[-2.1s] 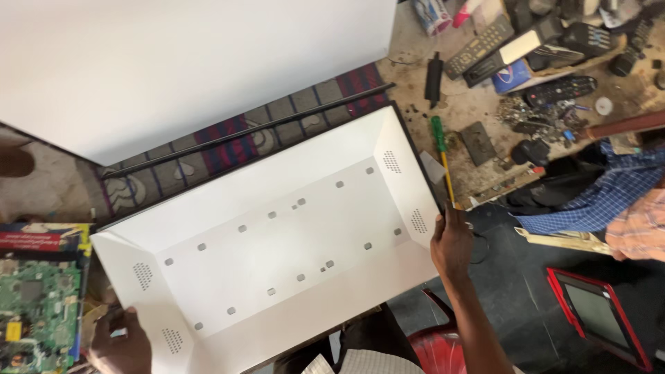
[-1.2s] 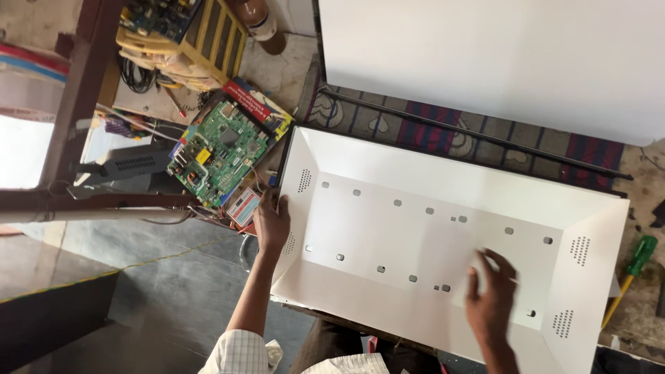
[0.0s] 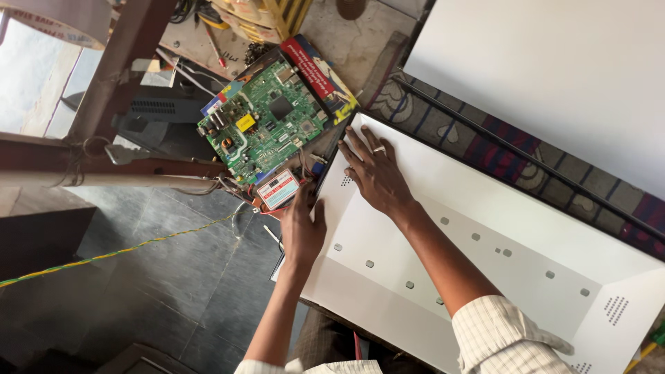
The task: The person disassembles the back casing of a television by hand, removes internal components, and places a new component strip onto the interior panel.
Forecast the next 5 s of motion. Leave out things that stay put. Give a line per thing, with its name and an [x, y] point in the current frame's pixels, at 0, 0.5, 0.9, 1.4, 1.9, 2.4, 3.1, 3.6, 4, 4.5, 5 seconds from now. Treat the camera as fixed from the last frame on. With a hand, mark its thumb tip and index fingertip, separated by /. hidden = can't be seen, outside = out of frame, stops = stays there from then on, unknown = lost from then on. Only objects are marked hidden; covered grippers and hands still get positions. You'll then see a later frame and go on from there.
TV back casing with white reflector lining: [459, 272] [464, 279] [464, 280] [464, 275] [465, 274] [463, 275] [464, 274] [460, 272] [429, 270] [464, 269] [464, 269]
left hand: [319, 202]/[311, 184] [304, 234]/[302, 230] [298, 241]/[293, 241] [290, 263]/[288, 266] [288, 260]/[286, 254] [286, 259]/[284, 254] [308, 255]/[293, 248] [309, 255]/[295, 251] [295, 249]/[282, 243] [363, 227]/[360, 205] [603, 359]/[647, 362]
right hand: [347, 170]/[342, 142] [331, 198]/[324, 178] [325, 224]/[320, 189] [320, 222]/[322, 186] [316, 221]/[324, 186] [318, 214]/[332, 179] [319, 217]/[328, 173] [420, 198]/[451, 179] [442, 212]/[476, 194] [596, 370]/outside outside

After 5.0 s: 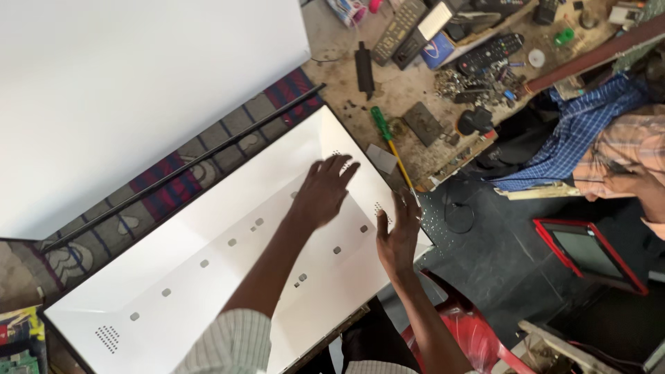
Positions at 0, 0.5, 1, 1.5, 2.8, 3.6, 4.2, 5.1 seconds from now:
TV back casing with white reflector lining: [247, 274] [247, 274] [247, 274] [247, 274] [247, 274] [246, 256] [244, 257] [249, 258]
left hand: [344, 191]/[351, 162] [363, 202]/[379, 187] [341, 156]/[339, 132] [355, 159]/[362, 144] [369, 225]/[390, 212] [385, 221]/[396, 202] [387, 218]/[396, 202] [388, 218]/[397, 207]
right hand: [380, 212]/[394, 192] [412, 253]/[423, 239] [416, 258]/[434, 245] [408, 261]/[423, 246] [399, 262]/[413, 245] [407, 262]/[415, 254] [410, 260]/[412, 258] [418, 256]/[418, 256]

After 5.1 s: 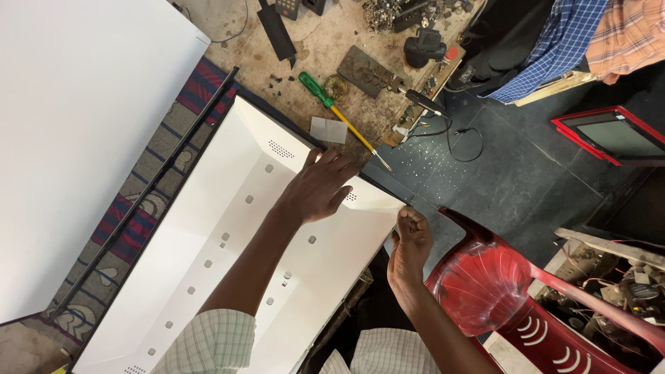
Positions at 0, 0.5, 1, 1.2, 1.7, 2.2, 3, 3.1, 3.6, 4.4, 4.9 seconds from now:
TV back casing with white reflector lining: [237, 280] [237, 281] [234, 280] [233, 279] [233, 280] [226, 287] [223, 289] [224, 289] stops
left hand: [349, 191]/[355, 175] [352, 182]/[351, 178] [352, 175]/[348, 171] [352, 180]/[346, 173] [350, 176]/[342, 150] [272, 126]/[233, 93] [248, 116]/[209, 94] [249, 116]/[209, 94] [248, 120]/[216, 95] [266, 126]/[203, 92] [269, 126]/[198, 93]
right hand: [401, 214]/[403, 211] [401, 212]/[402, 214] [398, 204]/[411, 212] [396, 204]/[412, 210] [398, 206]/[410, 203] [394, 207]/[404, 203] [392, 206]/[400, 202] [392, 207]/[401, 203] [393, 206]/[402, 202] [389, 207]/[397, 191] [312, 184]/[309, 152]

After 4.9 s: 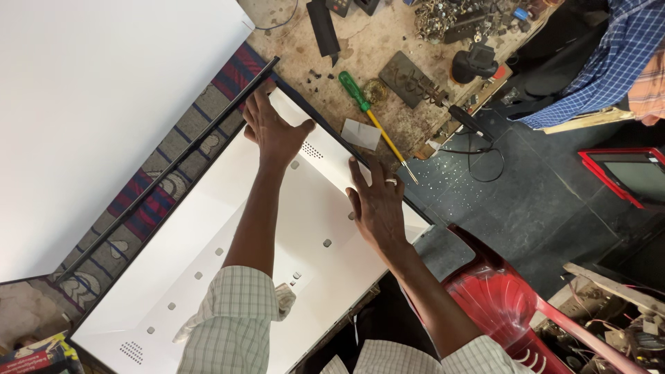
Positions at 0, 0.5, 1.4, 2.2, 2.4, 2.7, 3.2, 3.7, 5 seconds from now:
left hand: [314, 126]/[254, 83] [318, 131]/[266, 82] [326, 141]/[272, 87] [343, 157]/[308, 118] [351, 164]/[312, 127] [372, 182]/[327, 139] [377, 186]/[328, 142] [382, 192]/[321, 145] [323, 193]/[274, 168]
right hand: [348, 190]/[351, 158] [333, 179]/[341, 148] [319, 178]/[330, 140] [358, 197]/[367, 170] [397, 197]/[401, 180] [400, 200]/[400, 196] [396, 202]/[395, 194] [411, 210]/[407, 201] [410, 226]/[412, 211]

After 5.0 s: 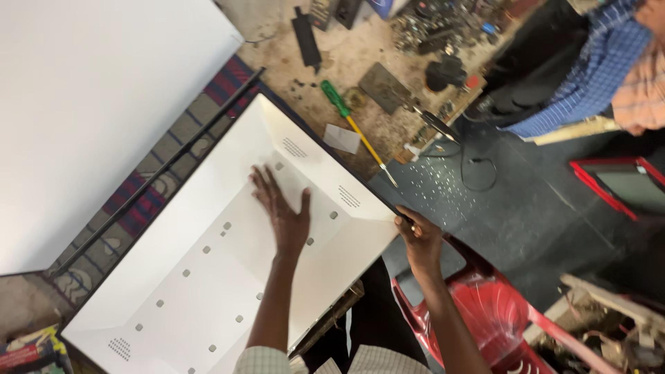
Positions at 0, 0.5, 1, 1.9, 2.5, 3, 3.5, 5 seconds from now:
TV back casing with white reflector lining: [234, 269] [217, 282] [223, 297] [192, 324] [189, 332] stops
long white LED strip: hidden hidden hidden hidden hidden hidden [306, 344] [252, 311]
left hand: [312, 189]/[265, 165] [203, 267]/[172, 258] [198, 274]/[169, 266] outside outside outside outside outside
right hand: [395, 222]/[398, 208] [391, 212]/[394, 197] [393, 213]/[396, 202] [374, 206]/[372, 197] [387, 214]/[387, 210] [378, 271]/[377, 257] [357, 255]/[361, 242] [329, 211]/[331, 204]

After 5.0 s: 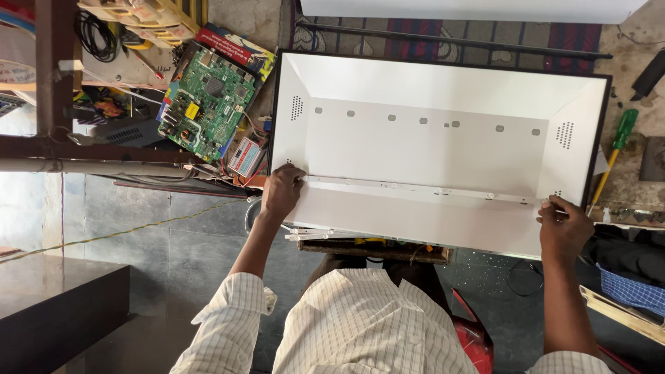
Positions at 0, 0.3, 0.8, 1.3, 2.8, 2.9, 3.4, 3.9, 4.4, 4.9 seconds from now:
long white LED strip: [424, 189] [426, 188] [409, 188] [410, 187] [412, 190] [412, 190] [412, 190] [412, 193] [417, 194] [506, 181]
left hand: [302, 183]/[304, 175] [304, 179]/[306, 172] [298, 177]/[300, 171] [297, 177]/[298, 171] [359, 213]/[350, 186] [363, 216]/[352, 186] [364, 218]/[351, 188] [326, 210]/[323, 197] [321, 222]/[325, 216] [369, 219]/[371, 206]
right hand: [545, 202]/[547, 200] [544, 203]/[545, 201] [537, 212]/[538, 204] [534, 216]/[540, 203] [487, 218]/[491, 201] [485, 217]/[490, 201] [476, 216]/[484, 199] [420, 200]/[412, 189] [426, 195]/[418, 191] [474, 190]/[489, 180]

